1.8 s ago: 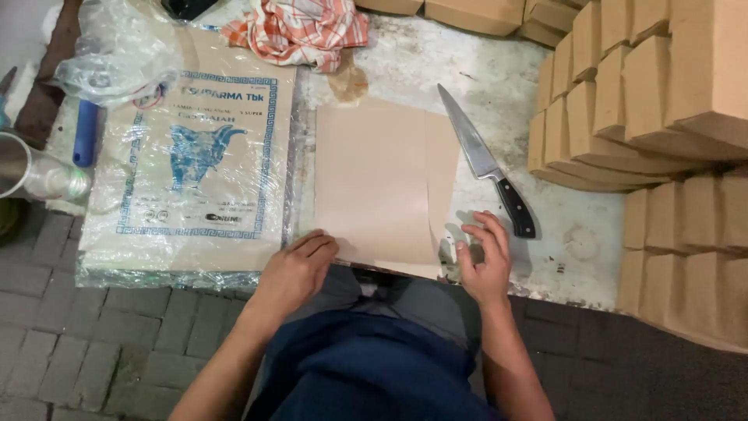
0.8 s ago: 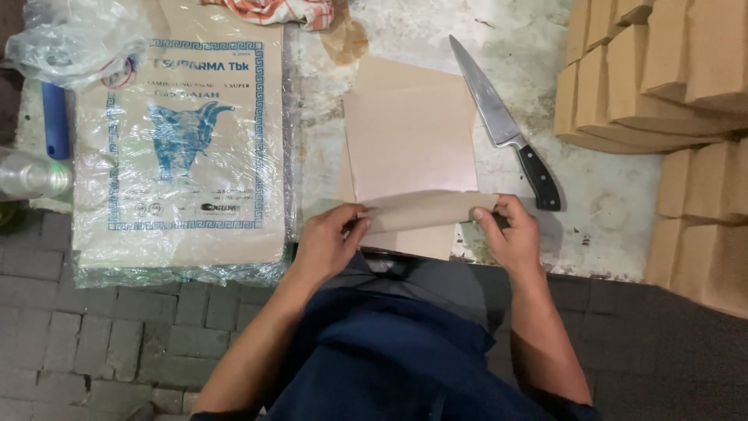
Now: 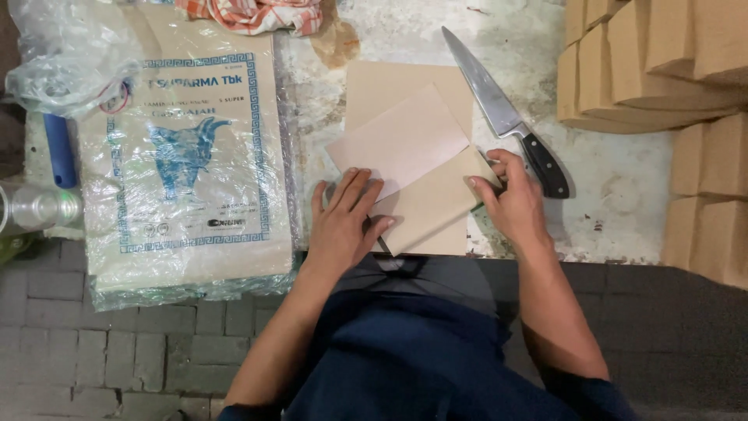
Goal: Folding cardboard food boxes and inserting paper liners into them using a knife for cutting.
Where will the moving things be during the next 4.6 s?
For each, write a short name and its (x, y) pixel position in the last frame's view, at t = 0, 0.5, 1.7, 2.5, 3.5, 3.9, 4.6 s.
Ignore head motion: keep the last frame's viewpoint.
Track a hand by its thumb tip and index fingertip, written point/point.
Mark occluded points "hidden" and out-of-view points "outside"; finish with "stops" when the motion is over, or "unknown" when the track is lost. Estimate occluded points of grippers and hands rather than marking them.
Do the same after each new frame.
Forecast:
glossy brown liner sheet: (409, 164) (409, 181) (384, 179) (386, 178) (389, 186) (391, 187) (386, 183)
matte brown paper sheet: (392, 99) (397, 126) (358, 112) stops
left hand: (391, 218)/(381, 181) (410, 243)/(403, 210) (386, 223)/(368, 192) (383, 225)/(375, 194) (387, 215)/(415, 131) (384, 221)/(415, 131) (389, 229)/(418, 183)
right hand: (472, 181)/(493, 157) (467, 177)/(487, 149) (402, 211)/(418, 173) (400, 216)/(416, 172) (399, 224)/(416, 170) (399, 250)/(417, 193) (426, 236)/(424, 202)

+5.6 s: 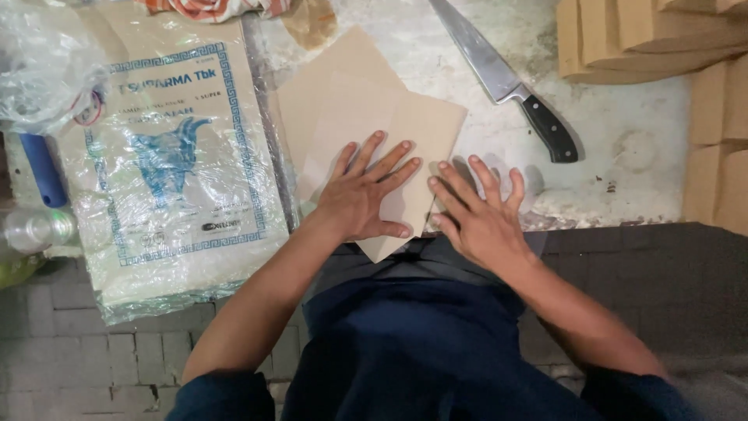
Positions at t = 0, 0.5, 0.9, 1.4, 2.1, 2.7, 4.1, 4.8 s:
chef's knife with black handle: (504, 82) (504, 82) (504, 82) (504, 82) (540, 197) (482, 277) (451, 228) (447, 218)
glossy brown liner sheet: (383, 167) (382, 166) (381, 168) (376, 161) (371, 152) (375, 156) (375, 156) (377, 165)
left hand: (411, 234)/(415, 161) (411, 237)/(416, 161) (412, 237)/(416, 161) (418, 235)/(410, 158) (400, 224)/(397, 160) (402, 201)/(396, 182) (451, 193)/(434, 127) (445, 153)/(439, 101)
right hand: (431, 216)/(430, 179) (431, 233)/(422, 206) (429, 237)/(419, 210) (519, 185)/(556, 145) (536, 248)/(536, 240) (497, 316)/(490, 311) (440, 261)/(442, 277) (433, 250)/(426, 254)

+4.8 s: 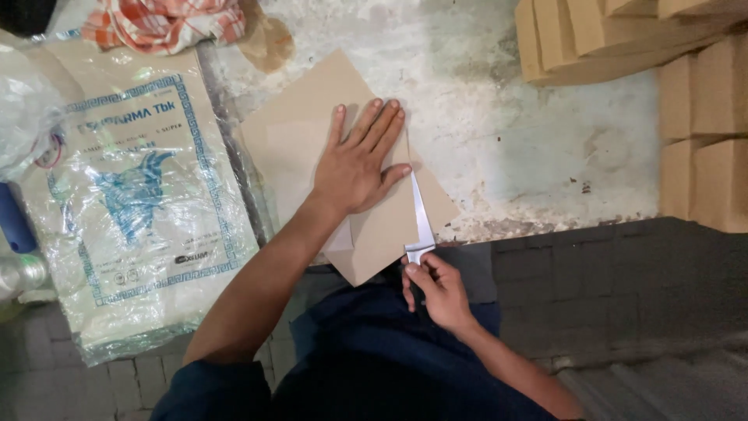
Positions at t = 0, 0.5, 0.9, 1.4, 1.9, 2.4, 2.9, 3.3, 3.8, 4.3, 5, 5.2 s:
chef's knife with black handle: (421, 232) (423, 232) (444, 230) (442, 245) (452, 242) (437, 211) (477, 204) (484, 167) (498, 141) (489, 137) (499, 143) (499, 143)
glossy brown liner sheet: (345, 185) (341, 183) (344, 185) (338, 186) (340, 185) (343, 183) (340, 188) (341, 192) (342, 192) (332, 204) (341, 216) (340, 198)
narrow paper liner strip: hidden hidden (381, 208) (365, 193) (368, 192) (377, 194) (377, 196) (377, 181) (352, 165) (348, 185) (359, 185) (355, 174)
left hand: (412, 168)/(402, 115) (410, 172)/(404, 118) (413, 173)/(399, 115) (393, 153)/(400, 117) (394, 155)/(402, 117) (408, 179)/(410, 127) (403, 177)/(398, 124) (388, 239)/(342, 176) (335, 210)/(328, 173) (348, 241)/(376, 222) (356, 244)/(353, 225) (353, 241)/(351, 225)
right hand: (410, 264)/(404, 268) (411, 263)/(406, 266) (431, 268)/(425, 267) (438, 281)/(432, 288) (448, 283)/(448, 296) (430, 248)/(438, 268) (463, 256)/(466, 260) (487, 229)/(506, 211) (511, 190)/(524, 167) (476, 179)/(481, 160) outside outside

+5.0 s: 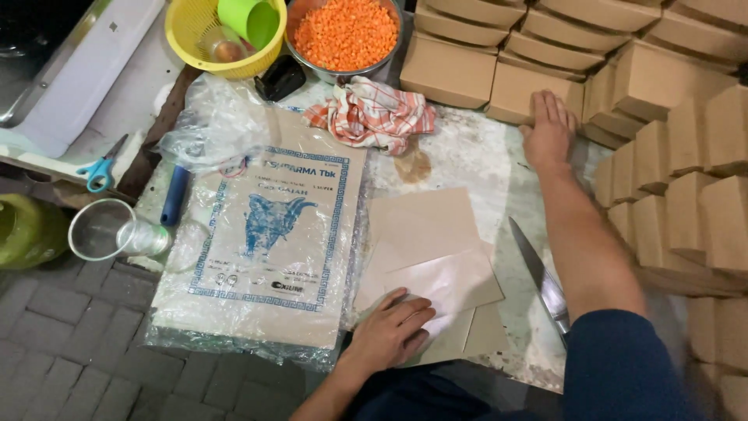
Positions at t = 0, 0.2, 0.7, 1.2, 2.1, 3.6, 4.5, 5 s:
glossy brown liner sheet: (423, 302) (427, 287) (430, 313) (439, 315) (450, 318) (443, 367) stops
narrow paper liner strip: (432, 284) (433, 274) (445, 268) (458, 261) (458, 261) (448, 299) (444, 287) (443, 294)
brown cardboard food box: (533, 96) (523, 117) (470, 301) (433, 402) (372, 288) (456, 278) (456, 274) (458, 282)
left hand: (427, 330)/(434, 313) (425, 326)/(432, 312) (473, 343)/(412, 235) (366, 380)/(406, 346) (357, 312)/(294, 269) (393, 320)/(416, 284) (403, 292)/(392, 263) (403, 295)/(397, 264)
right hand: (521, 126)/(535, 93) (516, 147)/(529, 113) (467, 334)/(492, 293) (466, 346)/(461, 324) (448, 322)/(460, 314) (468, 289)/(470, 275) (492, 292)/(509, 260) (484, 298)/(493, 276)

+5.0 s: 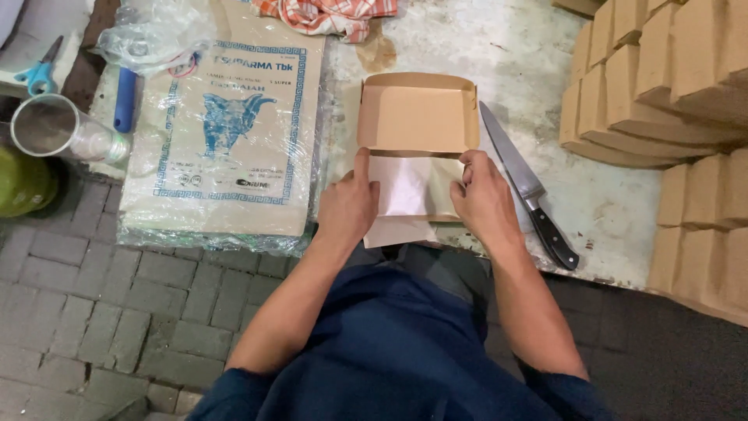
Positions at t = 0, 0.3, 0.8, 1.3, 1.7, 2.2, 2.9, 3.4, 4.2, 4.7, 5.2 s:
brown cardboard food box: (417, 152) (417, 152) (417, 153) (414, 157) (416, 158) (418, 150) (461, 193) (454, 193) (448, 196) (444, 175) (451, 178)
left hand: (372, 186)/(363, 153) (368, 183)/(370, 162) (368, 186)/(365, 188) (369, 187)/(362, 187) (359, 189)/(359, 185) (375, 145)/(353, 129) (407, 235)/(406, 182) (403, 235)/(410, 178) (412, 250)/(421, 193) (420, 237)/(415, 186) (426, 228)/(447, 191)
right hand: (455, 186)/(464, 163) (455, 193)/(457, 172) (451, 200)/(450, 183) (452, 213)/(455, 180) (455, 223)/(459, 183) (478, 195)/(492, 163) (485, 218)/(513, 170) (481, 210)/(504, 155) (475, 195)/(508, 154) (436, 225)/(442, 202) (474, 240)/(490, 186)

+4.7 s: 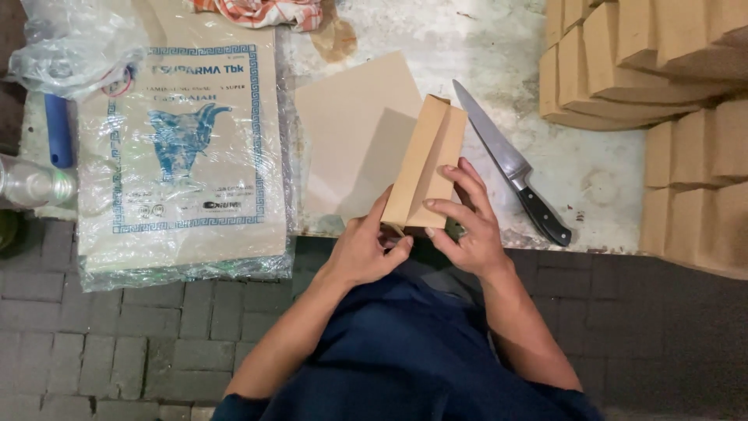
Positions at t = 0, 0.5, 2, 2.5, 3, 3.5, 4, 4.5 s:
brown cardboard food box: (425, 165) (433, 168) outside outside outside outside outside hidden
brown cardboard food box: hidden hidden hidden hidden outside (457, 169) (449, 199) (482, 218)
left hand: (409, 241)/(397, 185) (414, 230)/(431, 192) outside unknown
right hand: (424, 226)/(427, 202) (465, 241)/(476, 178) (447, 210)/(438, 201) (448, 197)/(441, 197) (445, 215)/(441, 201) (457, 204)/(468, 165) (469, 218)/(473, 192) (539, 236)/(519, 201)

